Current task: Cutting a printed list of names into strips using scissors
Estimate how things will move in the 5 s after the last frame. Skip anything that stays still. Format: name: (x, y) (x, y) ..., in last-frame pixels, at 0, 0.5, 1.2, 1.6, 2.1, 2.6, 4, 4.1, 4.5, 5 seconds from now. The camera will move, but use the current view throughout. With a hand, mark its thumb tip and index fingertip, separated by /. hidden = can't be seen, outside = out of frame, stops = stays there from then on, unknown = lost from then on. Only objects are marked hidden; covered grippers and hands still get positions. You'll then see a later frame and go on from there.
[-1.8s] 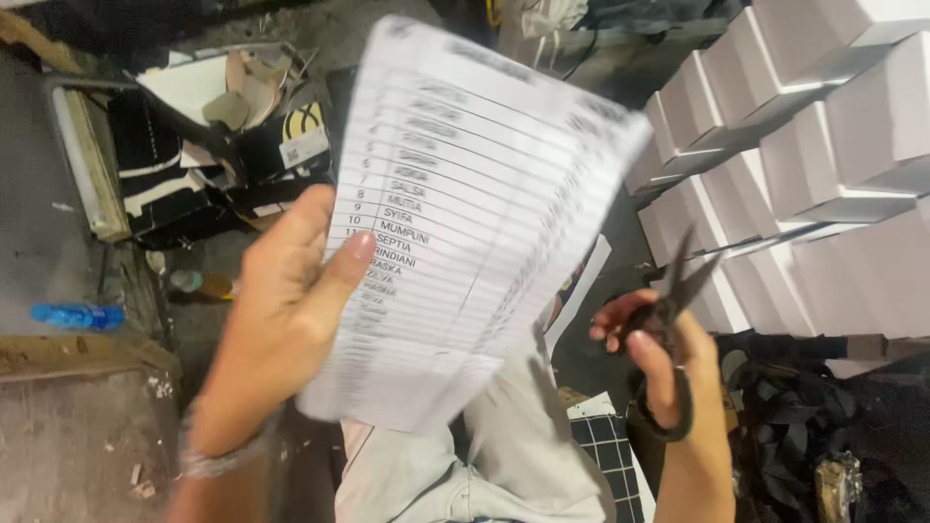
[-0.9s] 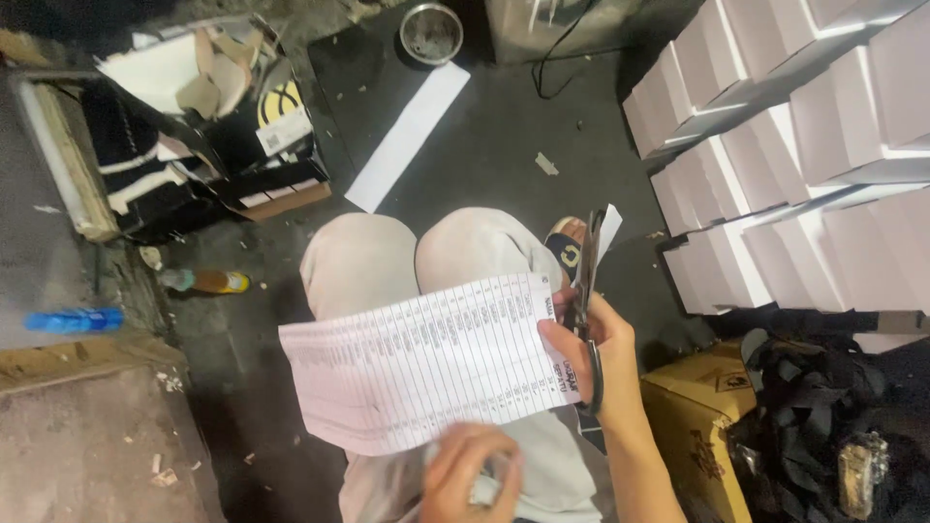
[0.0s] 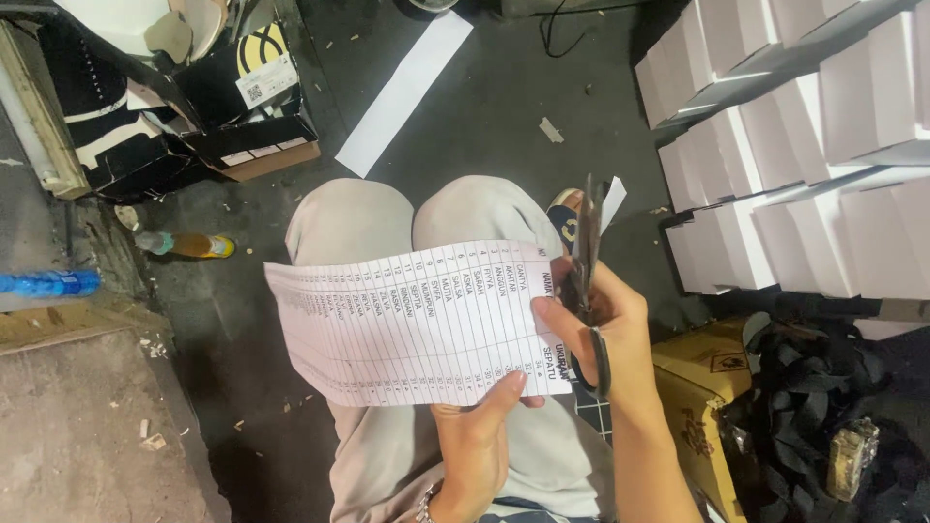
printed name list sheet: (424, 325) (428, 300) stops
black scissors: (584, 288) (618, 432) (582, 418) stops
left hand: (520, 375)/(494, 337) (540, 350)/(522, 338) (549, 343)/(537, 342) (547, 342)/(534, 339) (546, 344)/(534, 336) (545, 344)/(537, 343) (546, 345)/(535, 341) stops
right hand: (537, 302)/(549, 285) (599, 461)/(587, 422) (563, 441)/(561, 430) (559, 436)/(561, 429) (562, 436)/(563, 432) (569, 443)/(556, 425) stops

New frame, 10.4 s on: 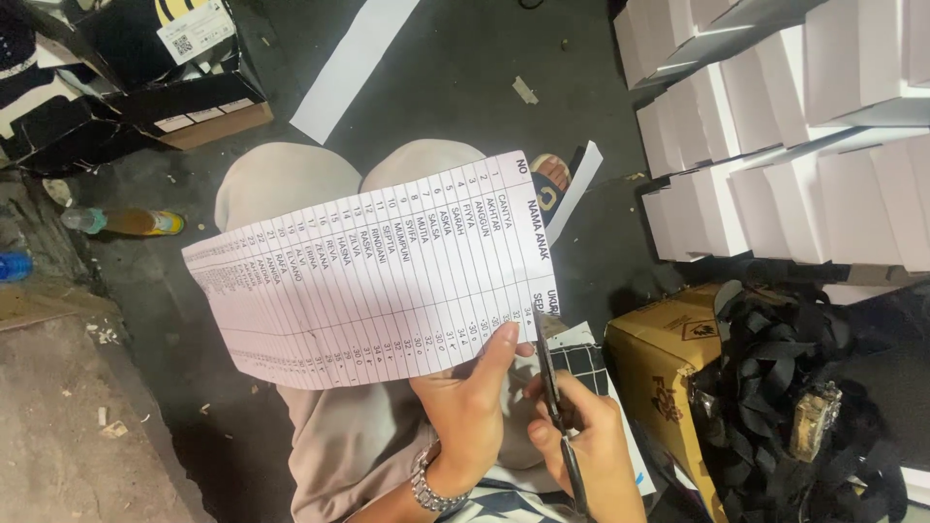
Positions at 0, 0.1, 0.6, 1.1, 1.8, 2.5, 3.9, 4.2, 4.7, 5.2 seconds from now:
printed name list sheet: (385, 276) (383, 277) (385, 278) (384, 277) (382, 279) (380, 277) (382, 283) (383, 286) (387, 282) (368, 286)
black scissors: (551, 395) (550, 394) (552, 393) (551, 390) (550, 388) (548, 381) (549, 374) (551, 373) (549, 371) (559, 374)
left hand: (511, 326)/(500, 322) (510, 328)/(499, 327) (511, 328)/(501, 329) (512, 326)/(501, 327) (512, 326)/(501, 329) (511, 326)/(506, 338) (513, 330)/(504, 331) (517, 334)/(509, 338) (519, 335)/(515, 344) (501, 487)/(479, 493)
right hand: (533, 422)/(530, 405) (532, 424)/(528, 404) (530, 419)/(531, 407) (530, 420)/(531, 404) (531, 418)/(528, 402) (524, 406)/(528, 395) (524, 393)/(521, 374) (529, 394)/(525, 371) (519, 393)/(528, 386) (528, 388)/(539, 383)

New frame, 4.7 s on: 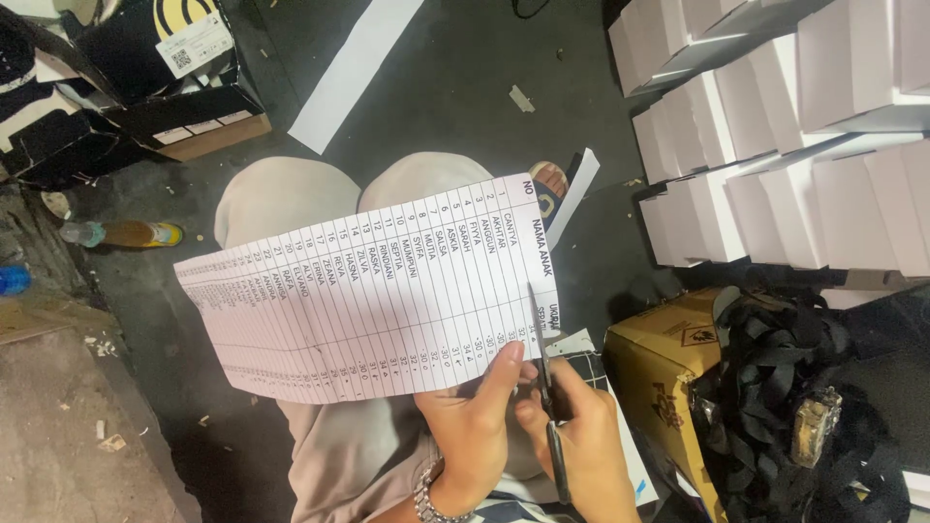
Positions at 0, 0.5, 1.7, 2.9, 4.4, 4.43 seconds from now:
printed name list sheet: (384, 293) (366, 296) (376, 277) stops
black scissors: (546, 379) (557, 382) (569, 362) (569, 352) (573, 331) (573, 331)
left hand: (516, 345)/(512, 354) (499, 497)/(477, 503) (514, 250)/(500, 208) (514, 243)/(502, 203) stops
right hand: (517, 402)/(526, 394) (526, 397)/(536, 391) (538, 375)/(553, 372) (535, 365)/(556, 371) (544, 351)/(558, 353) (543, 349)/(555, 350)

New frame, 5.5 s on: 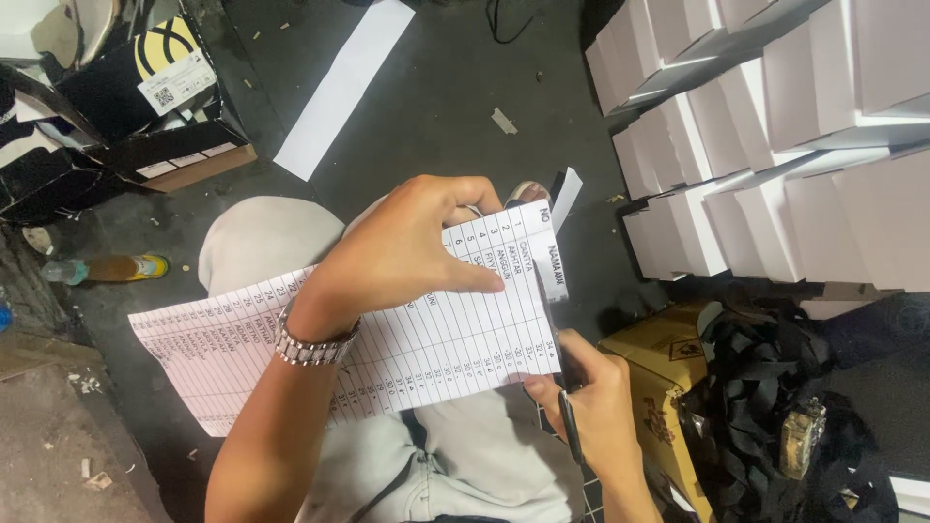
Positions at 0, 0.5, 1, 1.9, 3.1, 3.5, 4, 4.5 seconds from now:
black scissors: (558, 359) (559, 354) (561, 353) (560, 351) (556, 341) (557, 339) (557, 331) (556, 328)
right hand: (523, 376)/(523, 362) (523, 374)/(528, 340) (527, 375)/(526, 347) (521, 369)/(525, 350) (525, 361)/(523, 324) (519, 360)/(523, 327) (512, 350)/(526, 314) (505, 347)/(523, 323)

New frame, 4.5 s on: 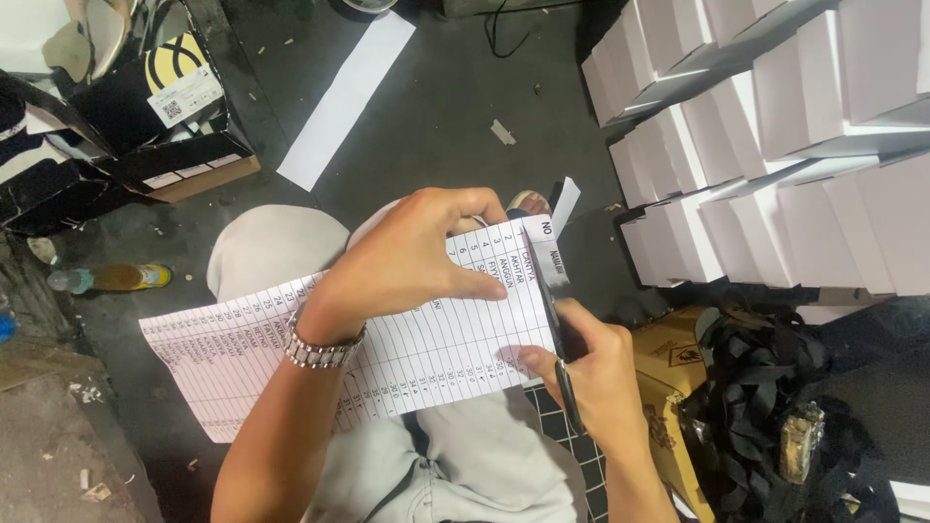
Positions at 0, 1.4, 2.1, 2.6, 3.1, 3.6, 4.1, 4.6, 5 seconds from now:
printed name list sheet: (362, 330) (346, 341) (348, 342) (346, 347) (374, 380) (368, 403) (369, 378) (373, 372) (374, 365)
black scissors: (555, 331) (555, 323) (559, 320) (582, 318) (598, 326) (563, 350) (566, 359) (558, 378) (581, 463)
left hand: (507, 294)/(494, 251) (505, 296)/(494, 252) (505, 301)/(503, 255) (502, 300)/(506, 246) (486, 275)/(477, 284) (471, 339)/(440, 283) (491, 429)/(511, 411) (495, 409)/(494, 399) (509, 410)/(504, 415)
right hand: (506, 350)/(523, 327) (511, 344)/(520, 304) (518, 340)/(528, 315) (548, 339)/(563, 326) (560, 334)/(553, 306) (518, 368)/(522, 349) (510, 378)/(521, 354) (510, 389)/(517, 362) (554, 484)/(546, 439)

